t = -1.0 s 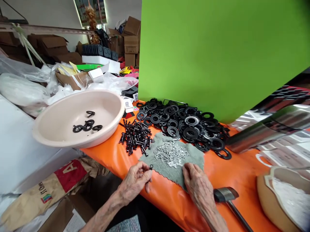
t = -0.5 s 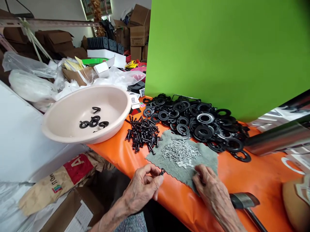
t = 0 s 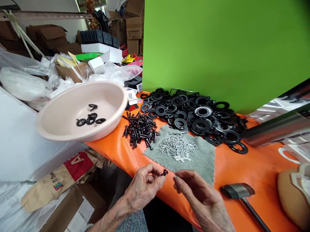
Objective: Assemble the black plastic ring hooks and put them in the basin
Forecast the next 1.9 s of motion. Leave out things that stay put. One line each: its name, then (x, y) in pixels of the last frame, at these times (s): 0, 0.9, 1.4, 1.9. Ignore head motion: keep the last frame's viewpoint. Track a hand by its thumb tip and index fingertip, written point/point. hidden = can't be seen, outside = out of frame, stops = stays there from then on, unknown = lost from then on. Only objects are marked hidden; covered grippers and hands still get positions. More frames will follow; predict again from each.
left hand: (167, 178)/(161, 180) (180, 144)/(180, 145) (182, 125)/(180, 123) unknown

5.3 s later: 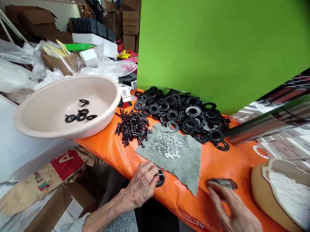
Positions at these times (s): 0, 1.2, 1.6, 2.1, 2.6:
black plastic stem: (159, 174) (152, 169) (151, 169) (153, 170) (155, 171)
black plastic ring: (159, 177) (154, 173) (154, 173) (154, 174) (156, 175)
small silver rivet: hidden hidden hidden (185, 160) (170, 171)
left hand: (155, 176)/(158, 181) (150, 171)/(151, 175) (151, 170)/(151, 175) (155, 171)/(152, 174) (155, 172)/(154, 175)

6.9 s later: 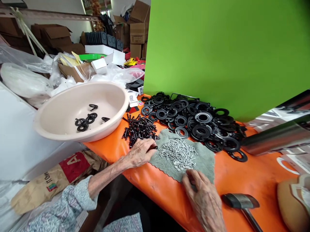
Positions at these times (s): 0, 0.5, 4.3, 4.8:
black plastic stem: (154, 148) (161, 170) hidden hidden
black plastic ring: hidden hidden (163, 187) (169, 181)
left hand: (155, 151)/(156, 151) (169, 166)/(171, 170) (161, 204)/(163, 174) (176, 199)/(163, 170)
right hand: (185, 175)/(184, 175) (190, 176)/(192, 180) unknown

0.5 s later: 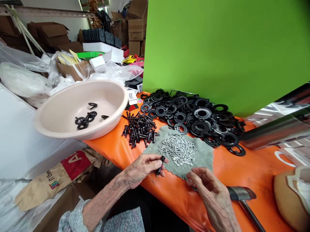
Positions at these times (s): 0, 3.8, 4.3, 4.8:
black plastic stem: (160, 165) hidden hidden (187, 200)
black plastic ring: hidden (162, 181) (169, 176) (168, 178)
left hand: (167, 161)/(170, 165) (160, 198)/(163, 170) (175, 193)/(162, 166) (170, 194)/(167, 169)

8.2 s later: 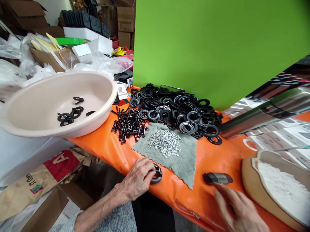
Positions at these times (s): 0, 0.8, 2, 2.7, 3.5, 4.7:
black plastic stem: (157, 171) (155, 170) (152, 173) (150, 171) (149, 172) (144, 174)
black plastic ring: (155, 173) (156, 174) (156, 181) (151, 178) (149, 177) (148, 181)
left hand: (153, 171)/(154, 177) (155, 170)/(154, 174) (155, 175)/(153, 179) (155, 173)/(152, 176) (151, 170)/(148, 175) (149, 175)/(151, 179)
right hand: (214, 193)/(212, 186) (178, 152)/(178, 151) unknown

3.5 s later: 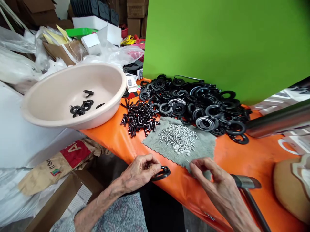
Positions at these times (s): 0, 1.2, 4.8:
black plastic ring: (160, 173) (159, 177) (106, 113)
left hand: (164, 166)/(159, 171) (160, 171)/(163, 176) (113, 115)/(115, 112)
right hand: (190, 164)/(193, 170) (168, 180)/(165, 169) unknown

